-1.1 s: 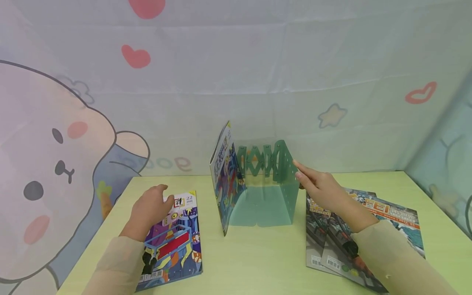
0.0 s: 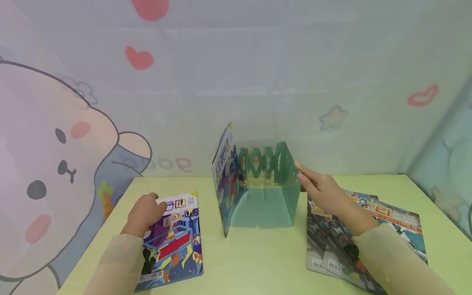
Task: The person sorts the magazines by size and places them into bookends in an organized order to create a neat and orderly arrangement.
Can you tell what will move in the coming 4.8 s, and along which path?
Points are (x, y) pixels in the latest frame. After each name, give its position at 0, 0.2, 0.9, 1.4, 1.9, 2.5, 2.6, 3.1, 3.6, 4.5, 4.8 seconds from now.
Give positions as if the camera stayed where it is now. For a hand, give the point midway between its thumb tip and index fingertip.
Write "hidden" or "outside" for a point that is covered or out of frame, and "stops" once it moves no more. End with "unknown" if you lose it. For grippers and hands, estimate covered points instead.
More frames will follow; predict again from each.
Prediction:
left hand: (163, 197) (164, 198) (163, 208) (161, 208) (159, 202) (155, 195) (151, 192) (146, 189) (149, 192) (150, 188) (151, 185)

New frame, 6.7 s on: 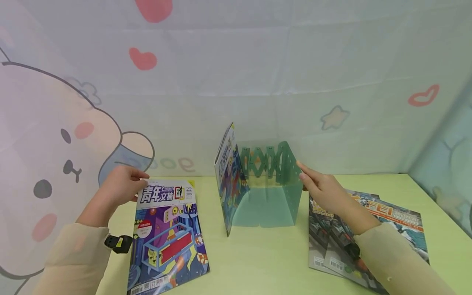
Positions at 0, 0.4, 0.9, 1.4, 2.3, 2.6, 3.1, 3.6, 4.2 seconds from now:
purple illustrated magazine: (169, 232) (170, 231) (172, 230) (175, 228) (181, 224) (186, 222) (187, 219) (186, 217) (188, 212)
left hand: (154, 177) (154, 176) (156, 173) (156, 171) (161, 167) (163, 166) (163, 164) (164, 161) (163, 158)

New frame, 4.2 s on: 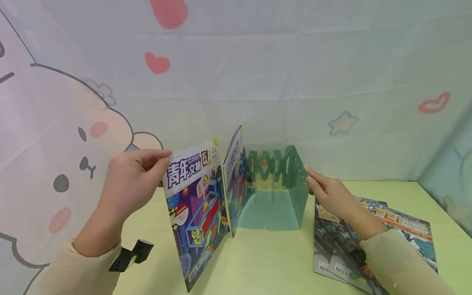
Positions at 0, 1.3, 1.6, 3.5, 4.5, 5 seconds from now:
purple illustrated magazine: (197, 209) (192, 209) (191, 206) hidden (205, 199) (207, 198)
left hand: (175, 156) (156, 156) (154, 158) unknown
right hand: (300, 171) (299, 172) (295, 172) (279, 172) stops

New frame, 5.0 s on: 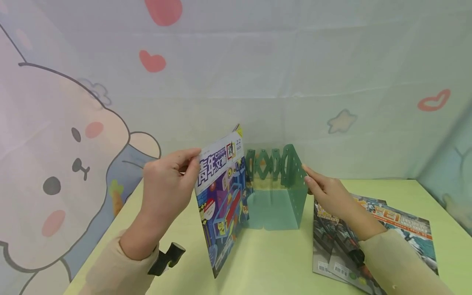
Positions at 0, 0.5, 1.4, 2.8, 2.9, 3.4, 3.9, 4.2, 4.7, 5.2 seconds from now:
purple illustrated magazine: (223, 198) (228, 194) (233, 190) (239, 182) (241, 181) (246, 180) (248, 180) (249, 179) (250, 176) (248, 180)
left hand: (200, 154) (206, 154) (214, 155) (226, 149) (228, 149) (235, 151) (242, 156) (245, 159) (247, 166) (239, 164)

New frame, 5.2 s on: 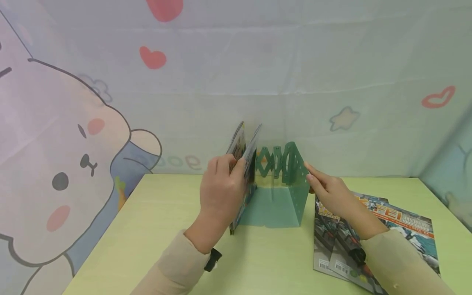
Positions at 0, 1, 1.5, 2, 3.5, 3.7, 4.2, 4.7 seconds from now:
left hand: (240, 161) (231, 162) (225, 158) (230, 165) stops

